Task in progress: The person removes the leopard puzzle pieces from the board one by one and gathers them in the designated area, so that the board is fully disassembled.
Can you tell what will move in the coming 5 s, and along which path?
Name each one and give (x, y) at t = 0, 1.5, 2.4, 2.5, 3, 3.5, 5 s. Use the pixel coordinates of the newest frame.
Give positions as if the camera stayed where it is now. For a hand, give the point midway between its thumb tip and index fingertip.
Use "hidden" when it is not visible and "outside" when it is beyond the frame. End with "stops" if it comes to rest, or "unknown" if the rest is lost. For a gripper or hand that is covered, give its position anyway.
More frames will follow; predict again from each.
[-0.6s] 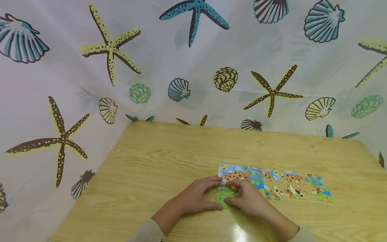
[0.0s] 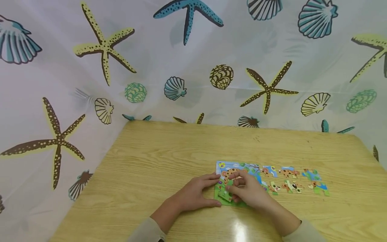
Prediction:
green grass corner puzzle piece with flowers: (225, 194) (275, 199) hidden hidden hidden hidden (272, 203)
leopard body puzzle piece: hidden (243, 196) (243, 196) (243, 196) (242, 194) (242, 193) (299, 202)
right hand: (214, 177) (254, 189) (240, 180) (236, 180) (227, 186) (230, 183) (279, 190)

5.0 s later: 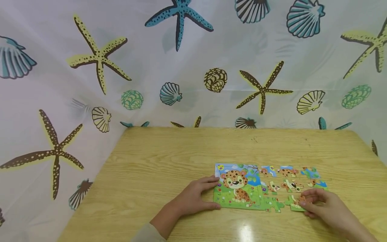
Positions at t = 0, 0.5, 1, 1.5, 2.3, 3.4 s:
green corner puzzle piece: (257, 200) (257, 200) (257, 200) (257, 199) (261, 196) (323, 200)
right hand: (279, 191) (276, 192) (250, 183) (233, 187) (240, 181) (299, 185)

